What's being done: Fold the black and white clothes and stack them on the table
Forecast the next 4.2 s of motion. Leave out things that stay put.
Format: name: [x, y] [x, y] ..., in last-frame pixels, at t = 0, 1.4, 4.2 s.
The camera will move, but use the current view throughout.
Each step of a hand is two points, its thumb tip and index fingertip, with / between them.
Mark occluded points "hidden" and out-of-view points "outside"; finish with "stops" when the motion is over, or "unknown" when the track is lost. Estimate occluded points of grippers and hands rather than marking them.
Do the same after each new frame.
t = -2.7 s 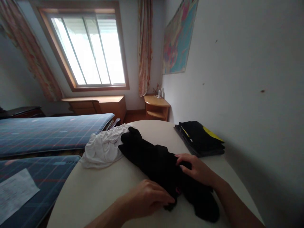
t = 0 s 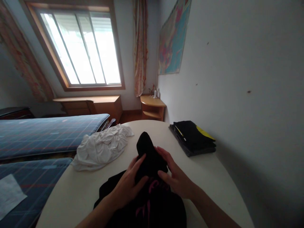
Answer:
black T-shirt with pink lettering: [147, 190] [141, 178] [140, 156]
left hand: [144, 175]/[144, 155] [127, 161]/[125, 146] [118, 156]/[116, 146]
right hand: [158, 172]/[157, 148] [163, 175]/[156, 158] [175, 154]/[181, 135]

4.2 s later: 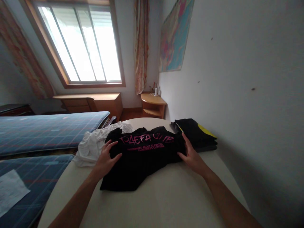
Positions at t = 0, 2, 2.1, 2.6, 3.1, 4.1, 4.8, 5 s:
black T-shirt with pink lettering: [142, 153] [153, 158] [153, 161] [155, 170] [153, 180] [149, 190] stops
left hand: [120, 152]/[117, 143] [106, 170]/[100, 154] [102, 185]/[103, 165] [98, 214]/[110, 209] unknown
right hand: [177, 151]/[183, 133] [210, 163]/[210, 167] [213, 172]/[213, 173] [227, 203]/[210, 175] outside outside outside [186, 161]/[182, 161]

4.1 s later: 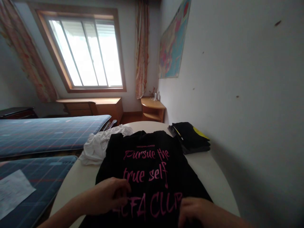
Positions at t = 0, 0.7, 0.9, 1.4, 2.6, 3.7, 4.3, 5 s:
black T-shirt with pink lettering: [147, 182] [145, 185] [146, 185] [144, 183] [141, 172] [141, 171] [140, 172] [139, 177]
left hand: [122, 203]/[129, 197] [124, 198]/[128, 199] [128, 153]/[131, 145] [120, 135]/[119, 136] [123, 133]/[123, 133] [141, 143]/[140, 138] [135, 140]/[138, 139] [98, 164]/[98, 160]
right hand: outside [184, 226]/outside [180, 159]/[177, 160] [180, 149]/[182, 151] [161, 134]/[160, 134] [151, 141]/[153, 136] [156, 140]/[156, 136] [176, 160]/[172, 156]

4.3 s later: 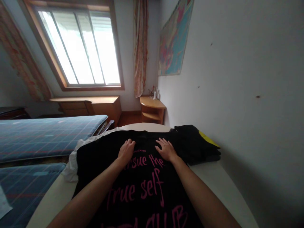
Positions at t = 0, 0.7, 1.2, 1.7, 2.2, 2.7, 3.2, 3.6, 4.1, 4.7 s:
black T-shirt with pink lettering: [138, 187] [135, 197] [136, 201] [139, 196] [135, 205] [136, 205] [139, 206] [141, 195] [140, 191] [139, 191]
left hand: [132, 146]/[135, 145] [84, 181]/[86, 174] [79, 184]/[80, 187] [82, 195]/[88, 175] outside/[76, 195] [84, 198]/[83, 198] [153, 175]/[151, 158] [152, 168]/[150, 154] stops
right hand: [156, 146]/[156, 141] [181, 174]/[176, 168] [197, 180]/[198, 184] [199, 179]/[199, 170] [206, 197]/[198, 187] [181, 210]/[175, 201] [162, 196]/[159, 184] [189, 142]/[193, 135] [173, 156]/[172, 148] [172, 151]/[174, 149]

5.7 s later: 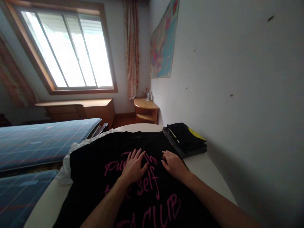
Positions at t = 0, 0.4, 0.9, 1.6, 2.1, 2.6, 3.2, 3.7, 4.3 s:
black T-shirt with pink lettering: [135, 187] [135, 188] [135, 186] [133, 185] [134, 187] [134, 189] [134, 189] [132, 189] [128, 190]
left hand: [147, 164]/[145, 152] [147, 164]/[145, 150] [152, 168]/[154, 155] [152, 168]/[154, 156] [152, 168]/[154, 156] [153, 168]/[155, 157] [154, 169]/[158, 160] [147, 157]/[148, 146] [147, 150]/[144, 144]
right hand: [162, 161]/[162, 159] [162, 164]/[161, 163] [159, 145]/[161, 138] [156, 141]/[158, 137] [170, 157]/[168, 156] [182, 159]/[181, 159] [173, 155]/[171, 152] [160, 157]/[153, 156] [162, 178]/[159, 170]

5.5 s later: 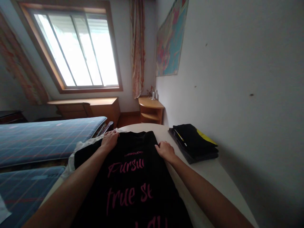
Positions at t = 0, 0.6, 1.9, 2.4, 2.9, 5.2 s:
black T-shirt with pink lettering: [131, 189] [136, 181] [143, 174] [143, 175] [142, 174] [135, 197]
left hand: [116, 137]/[119, 138] [124, 129]/[127, 129] [141, 135]/[138, 136] [141, 135]/[141, 133] [140, 133]/[141, 134] [157, 175]/[157, 162]
right hand: [156, 145]/[159, 147] [163, 139]/[159, 137] [157, 143]/[158, 138] stops

